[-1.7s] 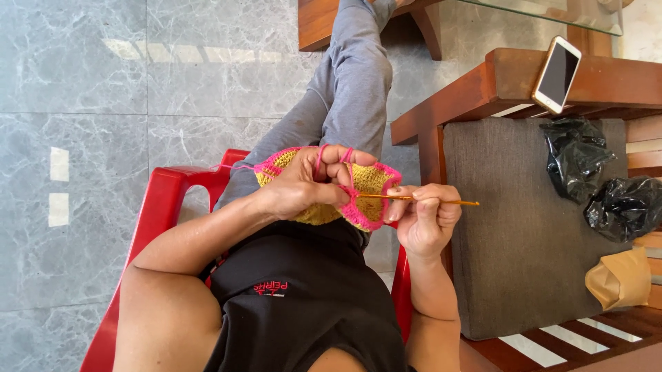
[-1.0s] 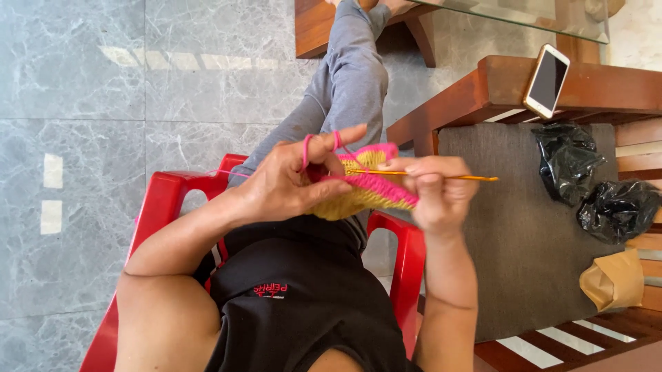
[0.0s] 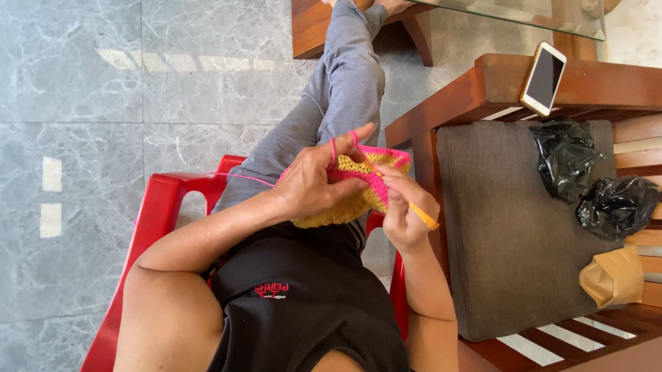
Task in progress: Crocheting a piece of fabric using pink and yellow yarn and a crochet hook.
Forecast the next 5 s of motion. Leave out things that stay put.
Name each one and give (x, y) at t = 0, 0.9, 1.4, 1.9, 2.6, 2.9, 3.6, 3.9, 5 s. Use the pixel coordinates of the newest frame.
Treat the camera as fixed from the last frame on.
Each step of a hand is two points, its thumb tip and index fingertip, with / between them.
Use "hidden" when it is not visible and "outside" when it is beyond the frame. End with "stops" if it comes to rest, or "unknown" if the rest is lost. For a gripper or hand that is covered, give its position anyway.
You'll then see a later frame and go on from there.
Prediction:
yellow crochet piece with pink yarn edging: (352, 186) (352, 191) (353, 184) (350, 187) (347, 186) (345, 186) (345, 176) (347, 181) (341, 179)
gold crochet hook: (399, 192) (419, 188) (376, 208) (411, 216) (419, 188) (410, 190) (369, 195) (394, 210) (380, 209)
left hand: (364, 188)/(370, 127) (357, 197)/(369, 142) (355, 186)/(356, 139) (349, 190)/(358, 151) (339, 159)/(344, 149) (312, 167)/(322, 184) (363, 207)/(335, 116) (352, 200)/(335, 109) (363, 198)/(341, 118)
right hand: (391, 189)/(383, 176) (439, 187)/(424, 185) (362, 204)/(366, 198) (427, 226)/(418, 215) (437, 186)/(423, 187) (428, 188)/(415, 186) (365, 219)/(359, 205) (400, 222)/(394, 208) (366, 200)/(368, 194)

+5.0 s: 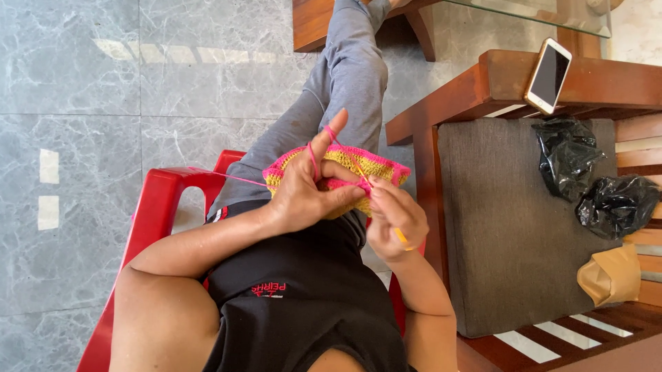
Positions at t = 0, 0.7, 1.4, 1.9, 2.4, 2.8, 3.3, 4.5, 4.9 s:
yellow crochet piece with pink yarn edging: (343, 176) (346, 184) (341, 191) (351, 118) (351, 147) (347, 146) (346, 156) stops
gold crochet hook: (383, 207) (411, 219) (409, 195) (454, 126) (403, 155) (372, 180) (397, 167) (399, 192) (363, 191)
left hand: (366, 196)/(345, 114) (346, 188)/(357, 136) (350, 194)/(363, 152) (400, 140)/(402, 103) (355, 172)/(353, 117) (363, 176)/(362, 123) (349, 175)/(354, 121) (343, 179)/(354, 150) (353, 179)/(354, 139)
right hand: (369, 198)/(371, 192) (419, 224)/(412, 214) (422, 196)/(412, 193) (454, 130)/(437, 117) (411, 148)/(398, 151) (362, 172)/(359, 162) (409, 163)/(397, 164) (399, 183)/(394, 183) (354, 195)/(353, 191)

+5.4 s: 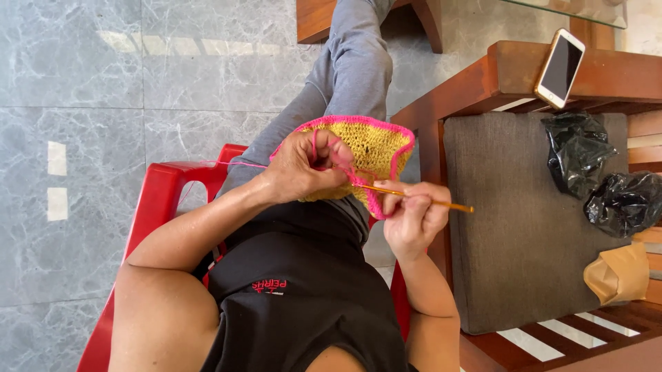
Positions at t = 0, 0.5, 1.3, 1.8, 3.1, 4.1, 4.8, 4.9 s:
yellow crochet piece with pink yarn edging: (352, 160) (350, 158) (350, 163) (350, 163) (347, 170) (341, 174) stops
gold crochet hook: (413, 196) (391, 192) (413, 206) (383, 195) (406, 216) (406, 195) (389, 175) (392, 168)
left hand: (350, 178)/(355, 159) (363, 193)/(340, 110) (354, 187)/(364, 123) (362, 198)/(364, 130) (348, 182)/(363, 134) (343, 186)/(360, 141) (358, 202)/(370, 133) (347, 191)/(365, 127)
right hand: (426, 196)/(411, 194) (395, 193)/(384, 185) (422, 211)/(409, 200) (378, 197)/(373, 187) (410, 223)/(405, 209) (416, 198)/(404, 192) (406, 172)/(390, 170) (403, 161)/(390, 164)

